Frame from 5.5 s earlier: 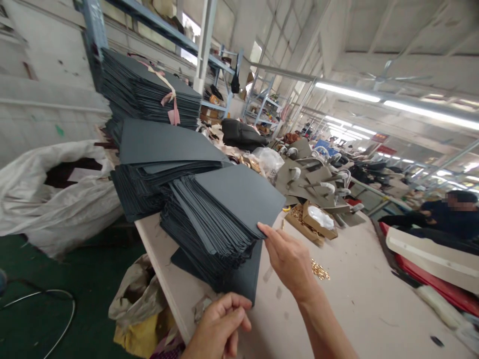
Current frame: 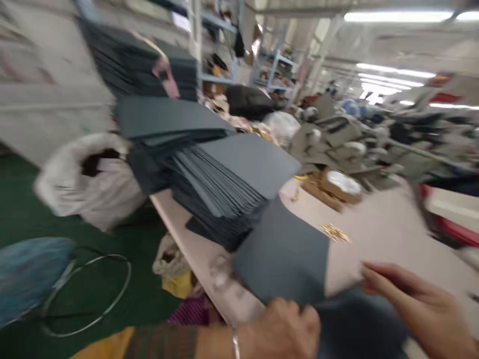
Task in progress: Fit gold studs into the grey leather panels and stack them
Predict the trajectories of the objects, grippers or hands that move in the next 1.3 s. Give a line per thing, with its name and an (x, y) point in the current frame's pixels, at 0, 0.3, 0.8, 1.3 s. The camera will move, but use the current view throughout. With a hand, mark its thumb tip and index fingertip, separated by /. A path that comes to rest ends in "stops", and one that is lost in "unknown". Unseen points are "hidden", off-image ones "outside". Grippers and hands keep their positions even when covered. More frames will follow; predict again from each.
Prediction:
grey leather panel: (359, 324) outside (352, 355) (349, 343)
right hand: (341, 271)/(334, 271) (328, 321)/(323, 326) (321, 318)/(315, 323) (320, 319)/(315, 325)

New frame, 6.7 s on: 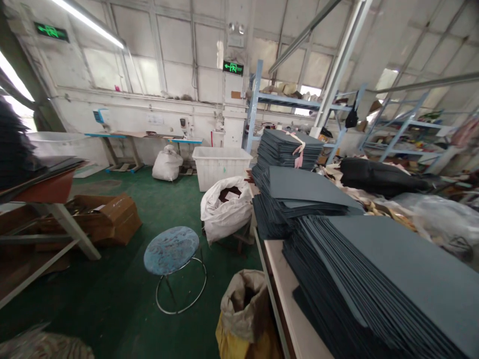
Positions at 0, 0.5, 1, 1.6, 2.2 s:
left hand: (268, 285)/(292, 287) (273, 288)/(289, 282) outside outside outside

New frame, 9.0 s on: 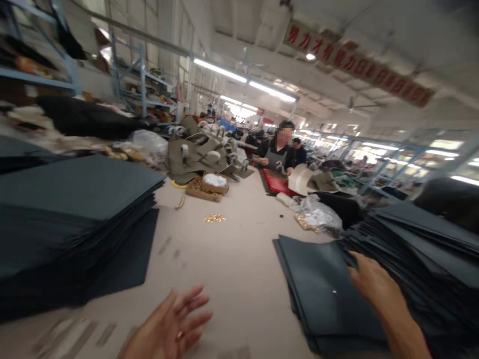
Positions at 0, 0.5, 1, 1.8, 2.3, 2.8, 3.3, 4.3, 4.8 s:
grey leather panel: (326, 284) (288, 256) stops
grey leather panel: (75, 186) (75, 186) (75, 186) (77, 187) (81, 189) (84, 215) (147, 262) (175, 290) (180, 286)
grey leather panel: hidden hidden hidden hidden hidden hidden hidden (104, 273) (127, 258)
left hand: (185, 285)/(203, 287) (150, 278)/(186, 273) (64, 290)/(123, 273) (103, 291)/(127, 290) (102, 294)/(125, 292) (67, 274)/(92, 274) (98, 306)/(105, 310) (157, 282)/(162, 279) (152, 281)/(161, 281)
right hand: (354, 265)/(353, 254) (168, 322)/(156, 329) (134, 235)/(125, 240) (116, 218)/(113, 217) (109, 222)/(107, 225) (107, 273)/(98, 284) (126, 337)/(122, 355) (172, 279)/(177, 279) (164, 282)/(173, 280)

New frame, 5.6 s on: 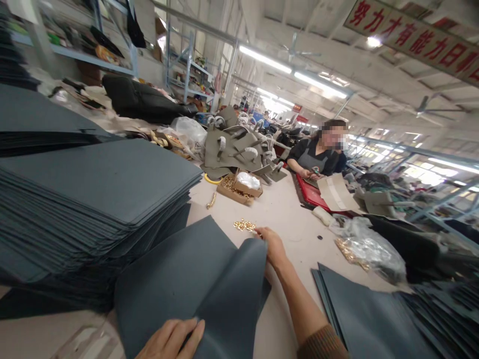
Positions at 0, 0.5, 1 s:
right hand: (260, 236)/(255, 232) (245, 233)/(249, 229) (272, 229)/(269, 231)

